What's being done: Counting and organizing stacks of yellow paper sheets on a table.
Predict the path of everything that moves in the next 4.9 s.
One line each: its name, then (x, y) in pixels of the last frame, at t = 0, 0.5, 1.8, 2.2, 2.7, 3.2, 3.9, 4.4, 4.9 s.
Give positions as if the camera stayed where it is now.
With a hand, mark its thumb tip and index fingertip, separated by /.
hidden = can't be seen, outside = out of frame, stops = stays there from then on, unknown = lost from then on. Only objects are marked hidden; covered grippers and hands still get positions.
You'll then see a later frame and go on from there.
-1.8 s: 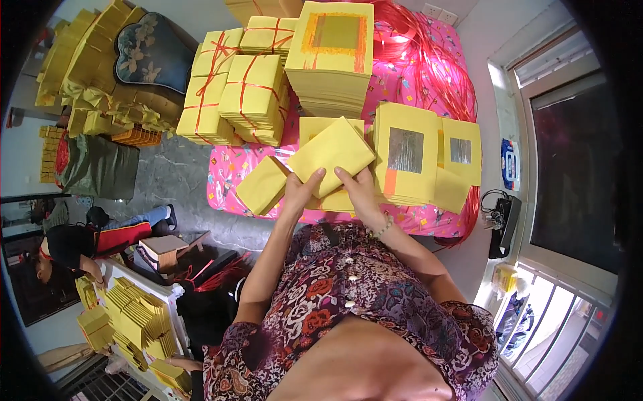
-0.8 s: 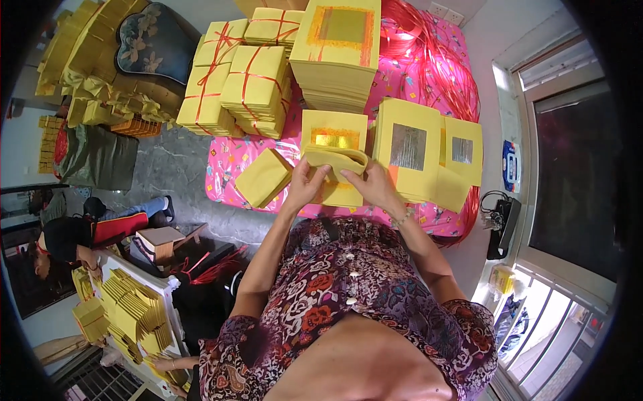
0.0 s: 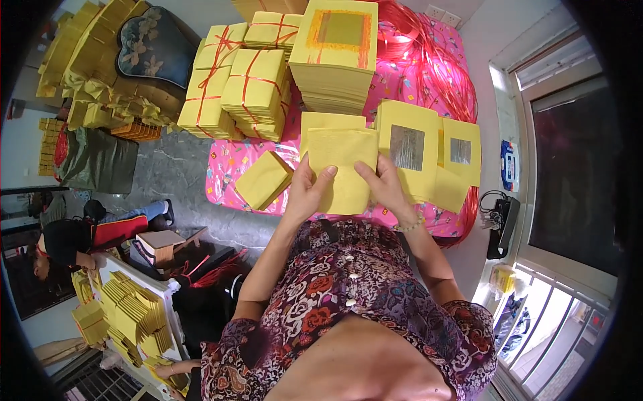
bunch of yellow gold-foil paper sheets: (342, 170) (346, 172) (335, 167) (327, 165) (312, 171) (298, 178) (294, 223) (259, 191) (273, 177)
left hand: (335, 168)/(332, 147) (339, 166)/(335, 146) (322, 159)/(319, 137) (314, 155)/(314, 137) (299, 165)/(295, 147) (281, 178)/(275, 166) (282, 233)/(268, 219) (248, 205)/(241, 195) (264, 184)/(257, 179)
right hand: (353, 168)/(350, 151) (365, 155)/(357, 144) (356, 148)/(348, 158) (345, 163)/(343, 173) (335, 183)/(338, 190) (331, 199)/(331, 199) (315, 203)/(316, 201) (308, 189)/(305, 180) (339, 180)/(337, 173)

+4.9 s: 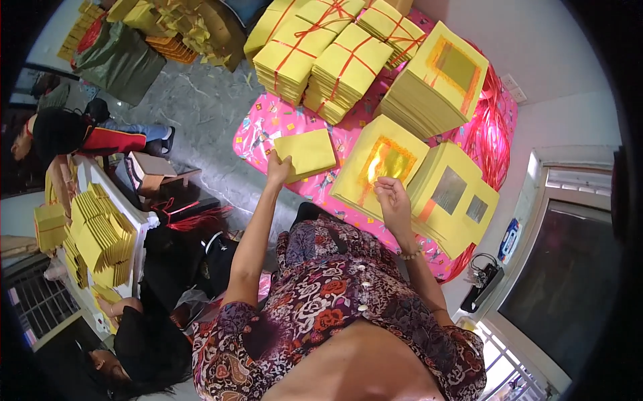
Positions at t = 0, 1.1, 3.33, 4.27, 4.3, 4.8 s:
bunch of yellow gold-foil paper sheets: (385, 163) (385, 163) (383, 164) (388, 158) (389, 158) (370, 177)
left hand: (292, 156)/(286, 148) (303, 161)/(303, 151) (348, 184)/(346, 180) (345, 169)/(372, 161) (345, 168)/(372, 162) (338, 190)/(353, 185)
right hand: (378, 189)/(378, 181) (374, 214)/(381, 201) (377, 196)/(380, 197) (399, 193)/(400, 186) (399, 194)/(401, 186) (380, 214)/(377, 193)

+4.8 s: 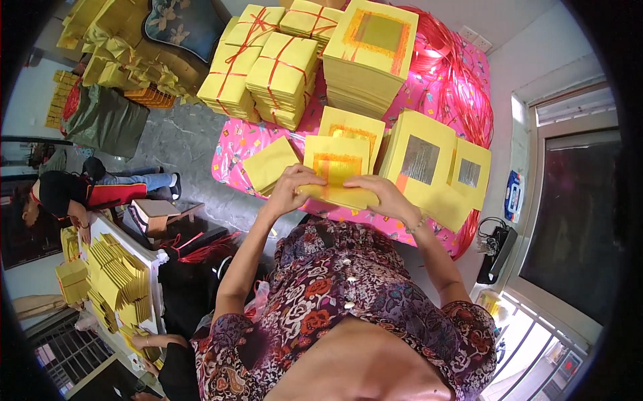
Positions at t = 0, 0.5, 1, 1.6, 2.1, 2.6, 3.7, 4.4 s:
bunch of yellow gold-foil paper sheets: (336, 170) (326, 148) (343, 157) (352, 170) (354, 168) (360, 166) (349, 173) (341, 184)
left hand: (311, 191)/(324, 183) (316, 164)/(317, 160) (335, 179)/(334, 170) (321, 172)/(311, 158) (338, 167)/(337, 154) (340, 163)/(338, 155) (332, 166)/(334, 161) (322, 173)/(324, 160)
right hand: (357, 204)/(348, 185) (364, 174)/(383, 158) (347, 170)/(348, 159) (352, 190)/(355, 170) (356, 182)/(368, 150) (361, 177)/(370, 150) (355, 179)/(356, 159) (369, 154)/(375, 163)

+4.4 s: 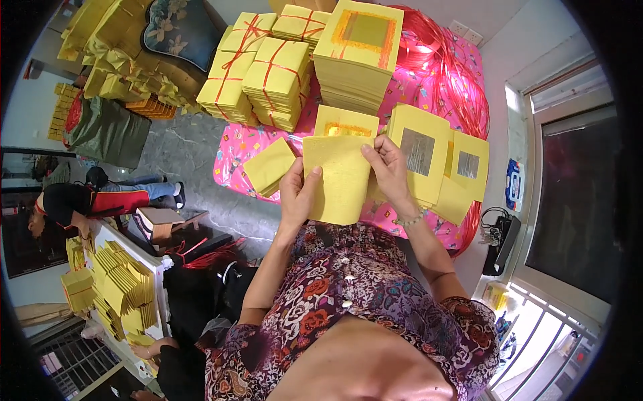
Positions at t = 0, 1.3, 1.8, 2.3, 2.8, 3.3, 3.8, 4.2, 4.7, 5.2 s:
bunch of yellow gold-foil paper sheets: (338, 178) (321, 163) (315, 158) (322, 171) (319, 190) (287, 155) (271, 160) (275, 165) stops
left hand: (318, 169)/(320, 157) (302, 153)/(305, 146) (297, 150)/(299, 144) (303, 159)/(305, 155) (309, 177)/(312, 169) (267, 170)/(267, 161) (253, 171)/(251, 164) (260, 176)/(256, 172) (258, 176)/(245, 167) (283, 172)/(275, 163)
right hand: (364, 148)/(370, 156) (341, 181)/(343, 190) (341, 187)/(342, 192) (349, 168)/(353, 173) (353, 167)/(352, 170) (330, 156)/(327, 155) (365, 165)/(364, 161) (366, 171)/(365, 164) (365, 175)/(365, 168) (352, 201)/(354, 187)

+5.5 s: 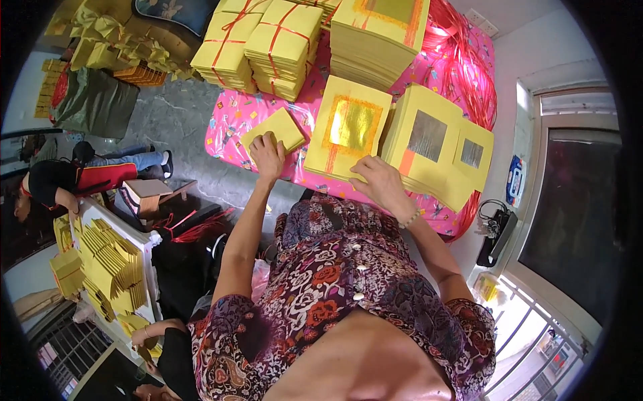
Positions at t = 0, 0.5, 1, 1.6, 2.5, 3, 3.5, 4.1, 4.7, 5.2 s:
bunch of yellow gold-foil paper sheets: (351, 125) (351, 125) (350, 124) (350, 123) (349, 132) (337, 146) (337, 141) (337, 135) (341, 126) (357, 127)
left hand: (280, 142)/(269, 131) (272, 138)/(265, 129) (319, 164)/(322, 152) (317, 161)/(319, 156) (322, 183)/(332, 142) (311, 173)/(322, 162) (319, 151)/(316, 140) (320, 131)/(311, 119) (317, 126)/(311, 118) (328, 131)/(323, 115)
right hand: (355, 181)/(358, 172) (358, 169)/(361, 168) (357, 165)/(362, 166) (357, 165)/(362, 166) (368, 174)/(365, 168) (355, 188)/(346, 168) (355, 163)/(365, 160) (355, 151)/(371, 141) (361, 152)/(393, 127) (361, 146)/(366, 130)

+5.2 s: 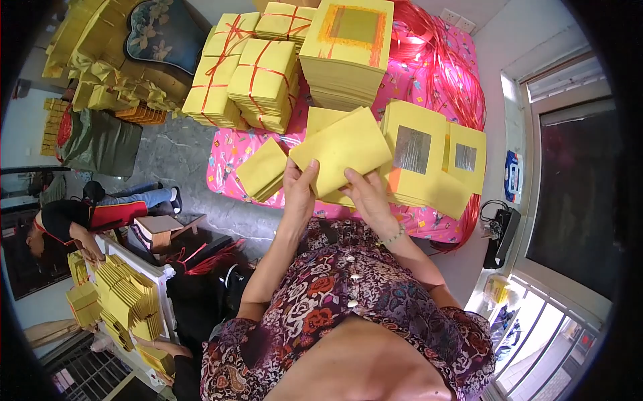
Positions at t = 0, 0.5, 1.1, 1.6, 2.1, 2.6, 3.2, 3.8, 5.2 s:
bunch of yellow gold-foil paper sheets: (341, 152) (349, 163) (358, 160) (357, 160) (353, 161) (347, 166) (338, 163) (329, 160) (298, 191)
left hand: (315, 160)/(310, 144) (327, 175)/(320, 147) (345, 162)/(338, 144) (347, 159)/(338, 134) (345, 157)/(338, 133) (340, 163)/(334, 137) (329, 157)/(324, 134) (318, 155)/(315, 136) (288, 194)/(280, 174)
right hand: (347, 169)/(353, 153) (356, 176)/(354, 161) (362, 169)/(362, 151) (367, 164)/(363, 148) (379, 151)/(370, 141) (382, 138)/(374, 144) (361, 150)/(355, 154) (348, 166)/(346, 174) (326, 184)/(323, 180)

